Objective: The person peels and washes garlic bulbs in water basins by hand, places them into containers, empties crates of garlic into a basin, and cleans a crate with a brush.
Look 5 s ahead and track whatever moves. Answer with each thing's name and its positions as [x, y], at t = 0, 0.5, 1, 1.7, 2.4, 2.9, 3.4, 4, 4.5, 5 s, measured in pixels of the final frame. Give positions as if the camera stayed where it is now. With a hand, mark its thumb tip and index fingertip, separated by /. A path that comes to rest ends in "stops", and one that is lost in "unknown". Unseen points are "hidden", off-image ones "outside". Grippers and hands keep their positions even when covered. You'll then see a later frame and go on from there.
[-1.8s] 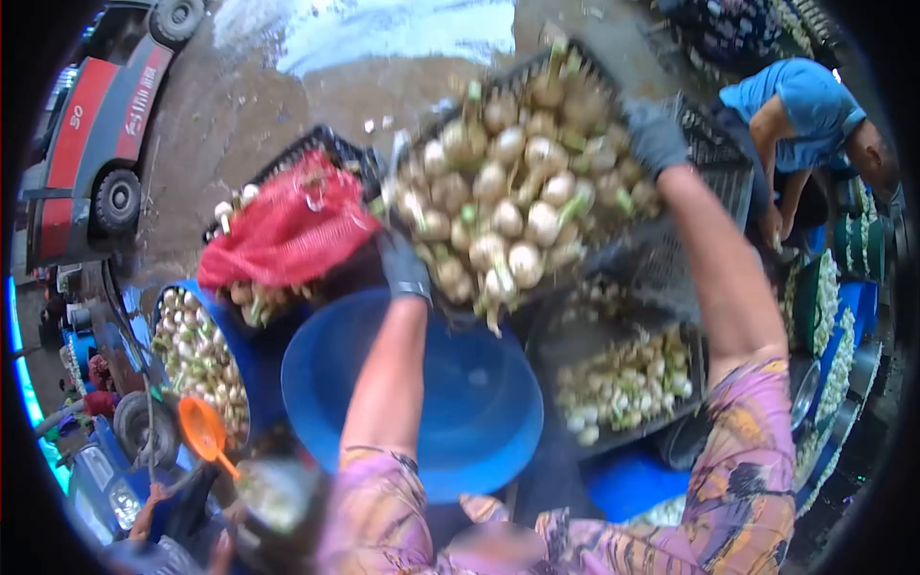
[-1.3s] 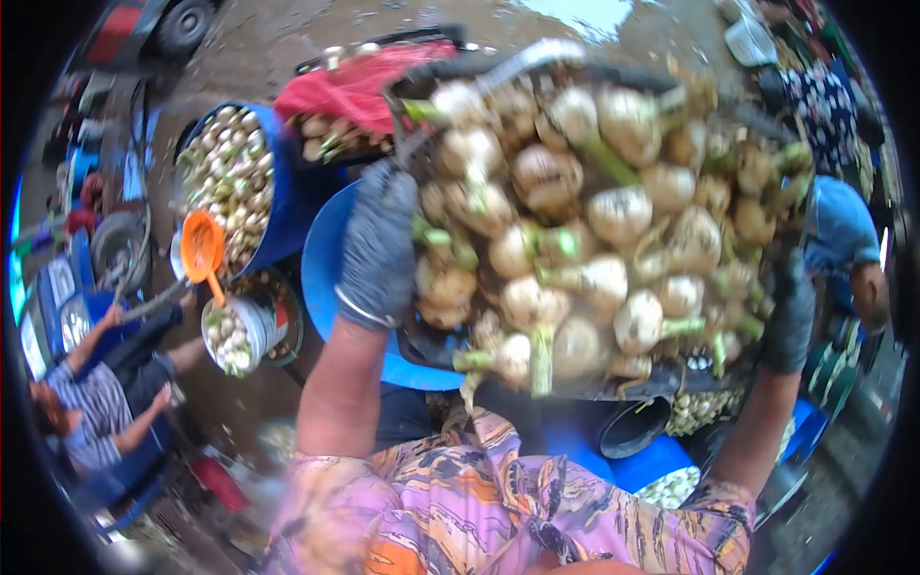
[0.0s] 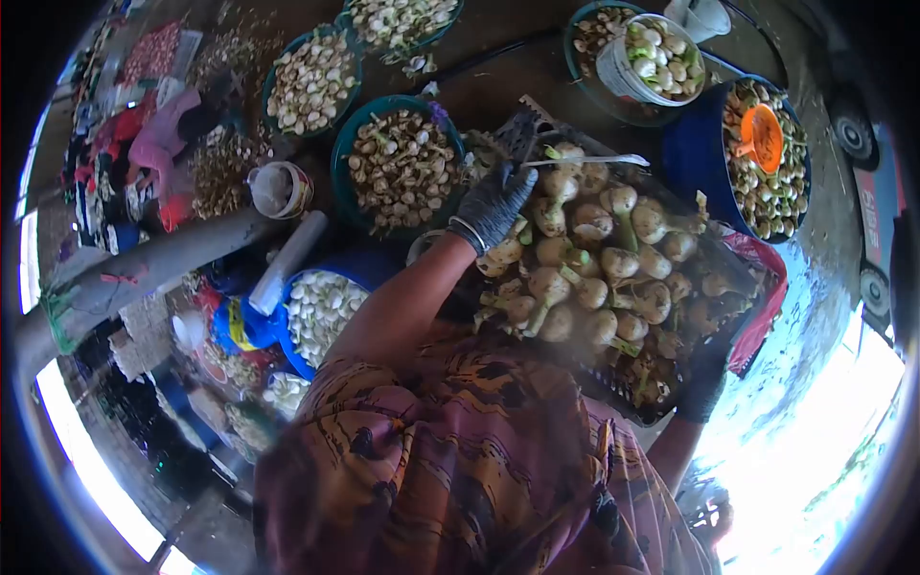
dark plastic garlic crate: [618, 273] [497, 201] [474, 171] [489, 158] [506, 158] [509, 165] [513, 148] [516, 174] [526, 173] [452, 177]
left hand: [523, 192]/[517, 162] [367, 148]/[381, 150] [367, 209]/[376, 205] [422, 209]/[426, 210] [427, 213]/[434, 212] [452, 225]/[454, 225] [448, 210]/[452, 208] [458, 205]/[459, 206] [461, 206]/[466, 208] [375, 215]/[376, 216]
right hand: [728, 338]/[714, 334] [508, 188]/[505, 200] [373, 161]/[382, 175] [466, 66]/[458, 79] [435, 67]/[437, 79] [453, 72]/[454, 85] [467, 46]/[472, 57] [442, 99]/[461, 100] [517, 119]/[519, 117] [450, 126]/[448, 118]

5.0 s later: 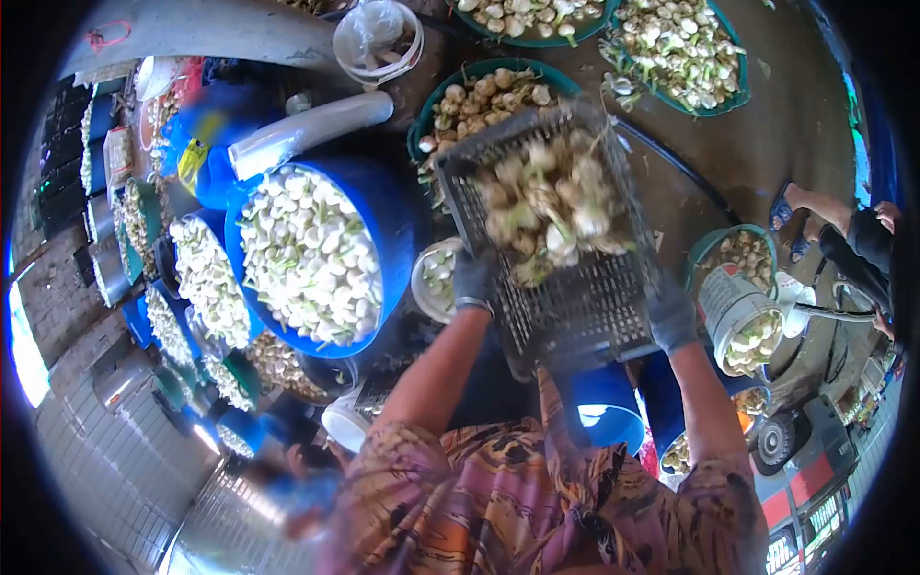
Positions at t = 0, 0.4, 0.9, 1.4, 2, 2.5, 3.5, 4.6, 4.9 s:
dark plastic garlic crate: [553, 237] [432, 180] [428, 149] [442, 164] stops
left hand: [488, 249]/[484, 243] [389, 170]/[381, 166] [423, 108]/[433, 98] [534, 269]/[518, 244] [573, 167]/[547, 165] [580, 154]/[558, 146] [565, 114]/[546, 103] [565, 185]/[568, 186] [590, 191]/[586, 179]
right hand: [651, 293]/[657, 279] [531, 207]/[534, 196] [497, 176]/[509, 168] [775, 263]/[774, 254] [608, 119]/[604, 99] [567, 131]/[559, 120] [544, 93]/[539, 85] [650, 148]/[649, 138] [746, 170]/[744, 174]

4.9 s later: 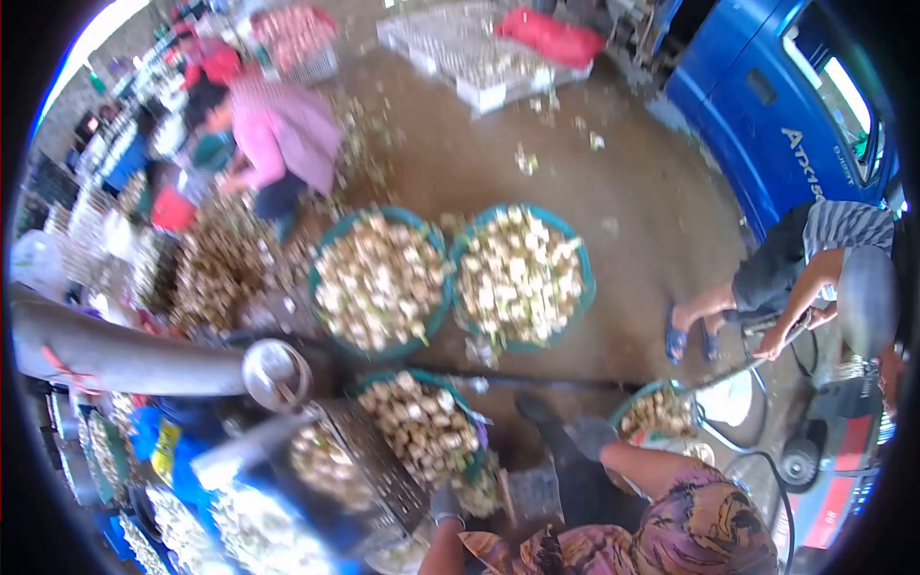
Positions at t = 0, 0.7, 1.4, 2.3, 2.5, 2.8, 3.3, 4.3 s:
gray water hose: [716, 378] [716, 378] [716, 378] [627, 339] [564, 378] [510, 423] [499, 441] [463, 390]
left hand: [454, 484]/[450, 475] [422, 508]/[407, 495] [550, 374]/[559, 360] [625, 404]/[623, 393] [596, 358]/[597, 369] [531, 398]/[532, 405] [514, 423]/[515, 427] [420, 385]/[426, 389]
right hand: [567, 422]/[573, 418] [644, 509]/[646, 500] [731, 417]/[730, 420] [655, 320]/[651, 320] [608, 347]/[603, 346] [564, 395]/[555, 399] [590, 424]/[590, 415] [495, 384]/[501, 380]

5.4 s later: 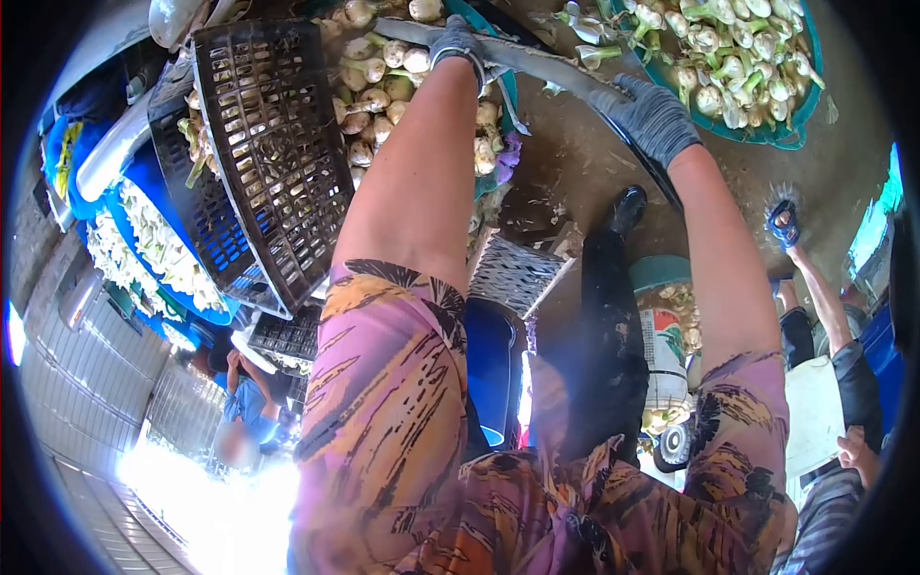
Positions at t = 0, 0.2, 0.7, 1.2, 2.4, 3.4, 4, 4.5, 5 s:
gray water hose: [496, 52] [502, 40] [498, 42] [507, 53] [249, 348] [569, 231] [581, 176] [587, 138] [552, 177]
left hand: [461, 18]/[475, 28] [457, 12]/[450, 33] [449, 40]/[437, 13] [455, 46]/[436, 13] [207, 432]/[223, 420] [507, 228]/[540, 233] [506, 141]/[544, 155] [520, 111]/[539, 122] [566, 249]/[571, 247]
right hand: [608, 108]/[605, 85] [603, 86]/[616, 64] [582, 87]/[603, 58] [572, 98]/[589, 77] [315, 531]/[324, 502] [556, 413]/[622, 371] [555, 291]/[617, 268] [588, 164]/[618, 147] [559, 219]/[577, 191]

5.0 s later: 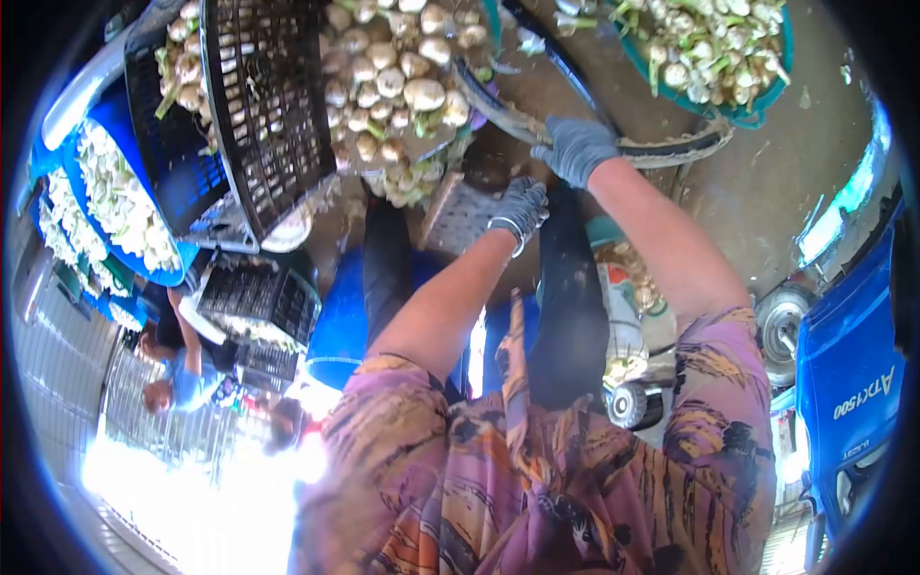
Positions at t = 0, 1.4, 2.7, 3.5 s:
gray water hose: [520, 125] outside stops
small woven folding stool: [467, 216] [598, 278] [643, 542] [460, 191]
left hand: [537, 187]/[541, 187] [524, 238]/[540, 225] [474, 316]/[467, 297] [303, 216]/[308, 206]
right hand: [539, 150]/[555, 128] [642, 266]/[661, 236] [709, 444]/[717, 435] [547, 170]/[559, 149]

